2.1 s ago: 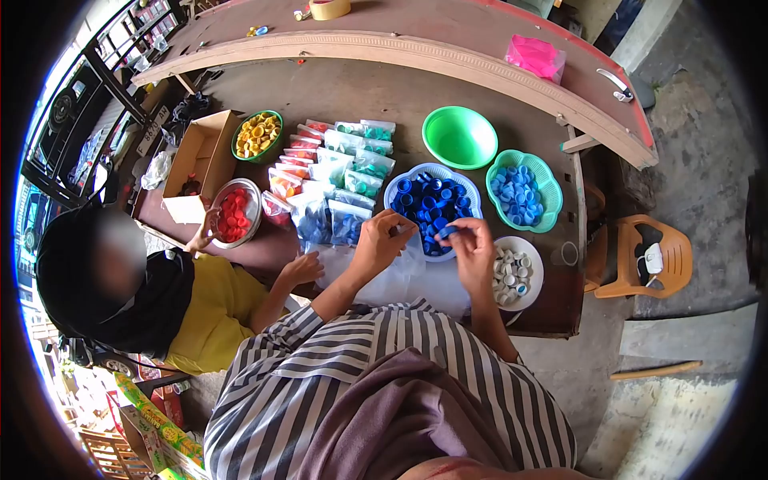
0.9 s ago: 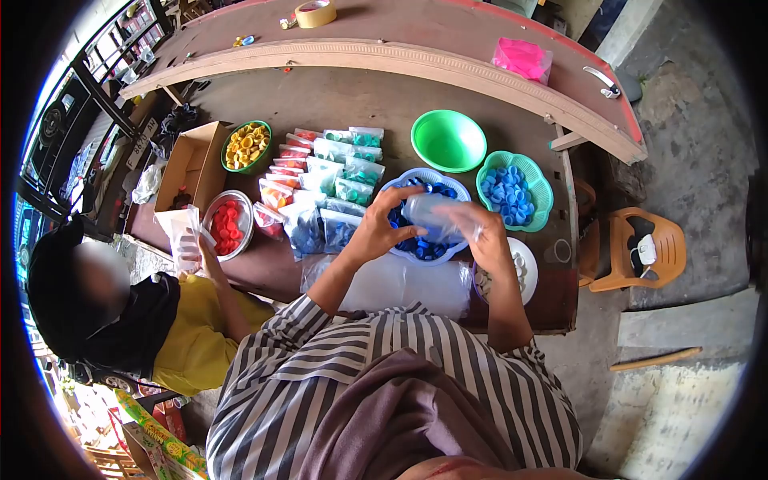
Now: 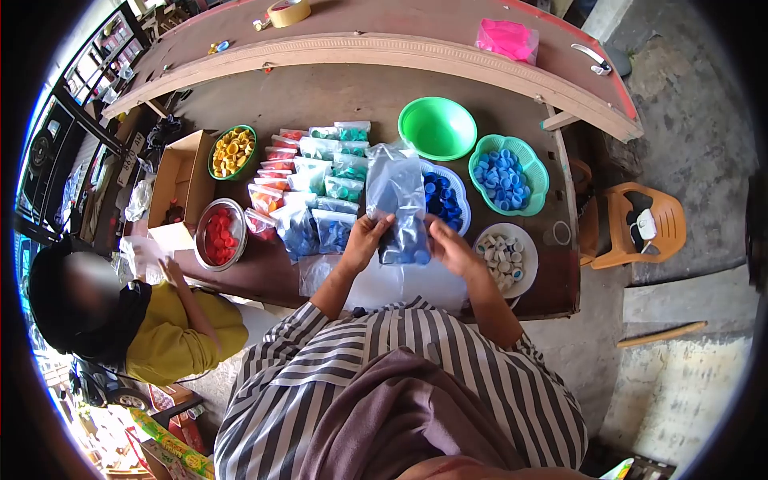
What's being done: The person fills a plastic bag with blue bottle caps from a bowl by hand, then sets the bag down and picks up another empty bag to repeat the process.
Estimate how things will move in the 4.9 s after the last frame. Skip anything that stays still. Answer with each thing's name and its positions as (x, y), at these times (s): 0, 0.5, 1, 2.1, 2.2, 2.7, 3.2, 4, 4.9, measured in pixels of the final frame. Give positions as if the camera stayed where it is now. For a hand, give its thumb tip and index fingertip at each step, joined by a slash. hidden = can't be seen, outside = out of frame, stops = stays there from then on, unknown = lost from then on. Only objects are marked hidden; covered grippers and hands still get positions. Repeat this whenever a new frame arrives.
clear plastic bag of blue caps: (398, 210) (399, 217) (400, 220) (406, 224) (407, 225) (406, 226) (405, 227) (393, 228) (359, 220)
right hand: (431, 223)/(417, 216) (422, 238)/(413, 224) (427, 228)/(417, 222) (417, 225)/(412, 213) (419, 233)/(415, 210) (417, 246)/(417, 210) (407, 249)/(416, 207) (407, 257)/(403, 226) (427, 224)/(428, 210)

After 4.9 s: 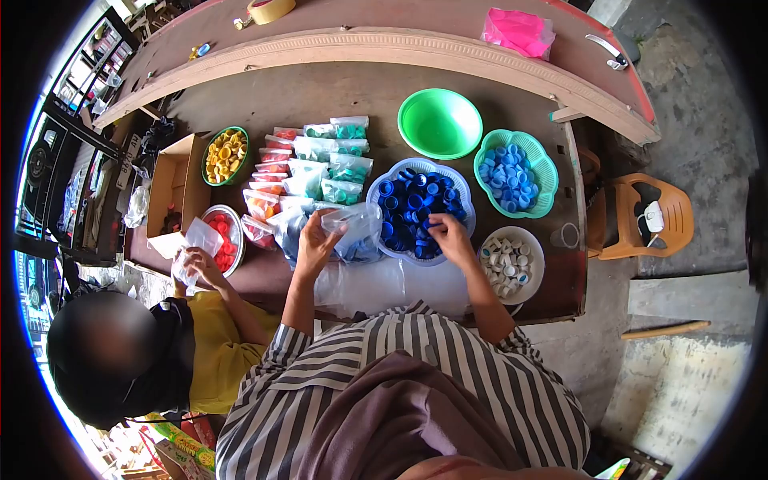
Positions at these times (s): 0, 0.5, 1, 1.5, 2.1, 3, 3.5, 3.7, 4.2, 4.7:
clear plastic bag of blue caps: (356, 233) (356, 230) (359, 237) (357, 255) (362, 259) (361, 245) (362, 238) (361, 239) (361, 248) (358, 246)
left hand: (344, 226)/(339, 213) (339, 223)/(335, 208) (335, 226)/(334, 215) (331, 252)/(343, 251) (334, 254)/(347, 246) (338, 240)/(351, 221) (339, 229)/(353, 211) (339, 229)/(353, 211) (342, 236)/(355, 217) (336, 236)/(348, 217)
right hand: (430, 230)/(431, 215) (427, 210)/(425, 199) (437, 210)/(441, 199) (438, 203)/(438, 198) (412, 202)/(408, 192) (433, 210)/(435, 204) (448, 195)/(449, 194) (440, 204)/(446, 196) (377, 239)/(382, 218) (436, 213)/(431, 211)

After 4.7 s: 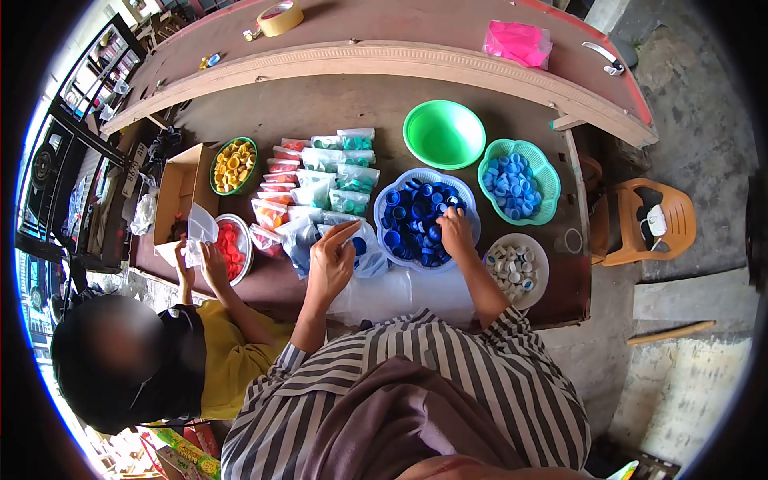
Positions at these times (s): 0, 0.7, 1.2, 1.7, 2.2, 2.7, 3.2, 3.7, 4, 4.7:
clear plastic bag of blue caps: (367, 252) (366, 253) (364, 258) (417, 262) (423, 251) (428, 252) (425, 257) (429, 251) (432, 249) (425, 252)
dark blue bottle cap: (444, 210) (361, 244) hidden hidden hidden hidden hidden hidden hidden hidden
left hand: (346, 242)/(358, 224) (351, 240)/(364, 224) (350, 245)/(344, 222) (416, 304)/(418, 281) (418, 256)/(423, 239) (406, 285)/(407, 289) (409, 291)/(402, 284) (408, 276)/(402, 272) (415, 264)/(404, 258) (406, 252)/(413, 244)
right hand: (442, 221)/(437, 220) (374, 253)/(373, 247) (377, 268)/(383, 257) (437, 253)/(446, 244) (443, 250)/(434, 242) (437, 288)/(442, 282) (432, 300)/(439, 277) (442, 279)/(446, 276) (445, 265)/(455, 264) (451, 251)/(446, 246)

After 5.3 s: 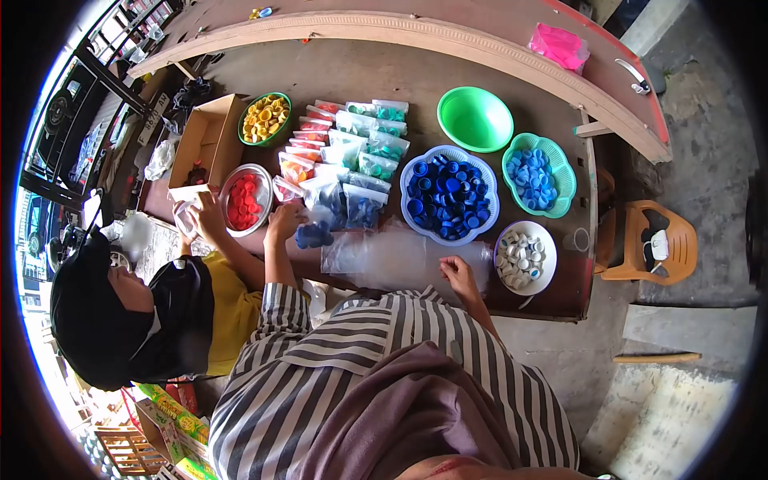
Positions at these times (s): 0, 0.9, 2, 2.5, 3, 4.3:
clear plastic bag: hidden (382, 254) (406, 240) (407, 232) (423, 218) (414, 234)
dark blue bottle cap: hidden hidden hidden (454, 195) (423, 211) hidden
left hand: (307, 220)/(305, 212) (307, 194)/(299, 181) (393, 234)/(401, 234) (393, 218)/(403, 220) (412, 212)/(424, 194) (403, 234)/(415, 213)
right hand: (442, 264)/(440, 261) (416, 259)/(422, 259) (441, 219)/(447, 223) (460, 195)/(458, 197) (428, 223)/(428, 214) (421, 242)/(421, 236)

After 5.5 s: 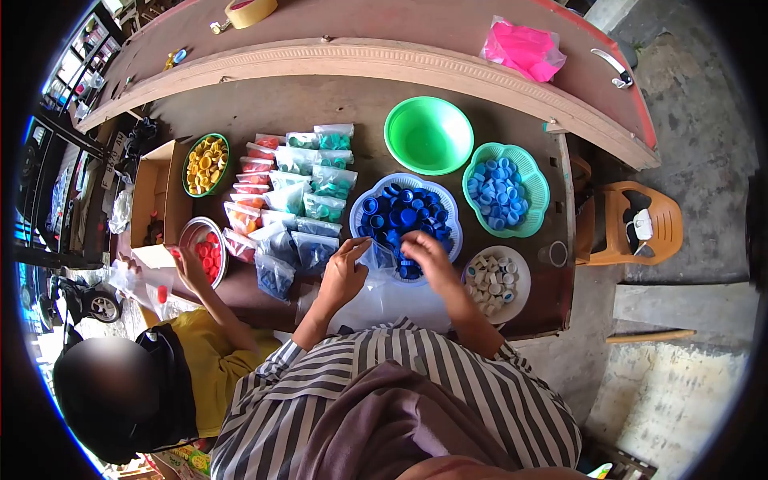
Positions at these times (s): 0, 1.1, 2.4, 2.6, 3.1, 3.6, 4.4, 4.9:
clear plastic bag: (378, 263) (370, 278) (369, 286) (370, 286) (373, 285) (368, 284) (371, 274) (368, 282)
dark blue bottle cap: hidden hidden hidden (433, 215) (414, 242) hidden hidden hidden
left hand: (358, 267)/(369, 243) (353, 284)/(362, 256) (351, 294)/(361, 268) (353, 294)/(362, 267) (357, 291)/(366, 263) stops
right hand: (404, 244)/(399, 241) (405, 257)/(408, 238) (433, 217)/(432, 205) (434, 219)/(434, 205) (426, 243)/(414, 232) (383, 281)/(383, 270) (423, 227)/(418, 223) (375, 289)/(368, 278)

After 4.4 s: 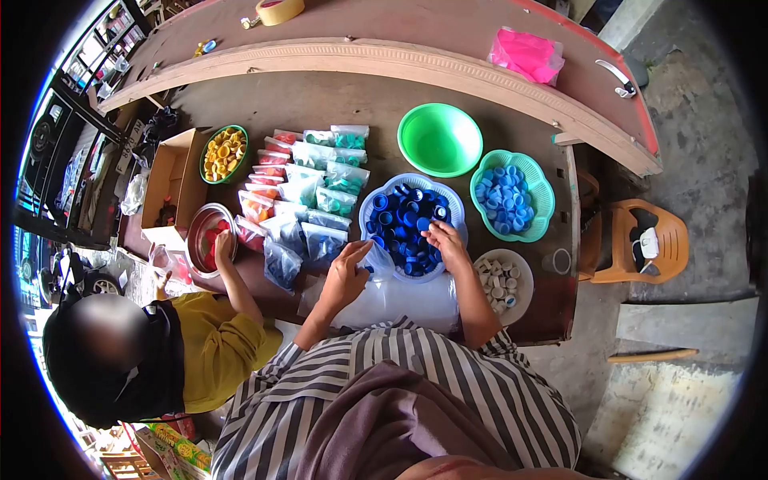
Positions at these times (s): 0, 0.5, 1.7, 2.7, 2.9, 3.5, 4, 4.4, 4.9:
clear plastic bag: (377, 264) (372, 272) (373, 266) (373, 258) (373, 260) (375, 275) (375, 281) (373, 273) (374, 267)
right hand: (430, 225)/(425, 222) (379, 278)/(373, 266) (431, 230)/(427, 235) (402, 240)/(406, 227) (404, 240)/(414, 224) (410, 252)/(414, 247) (429, 240)/(426, 237) (379, 281)/(380, 279) (418, 244)/(429, 239)

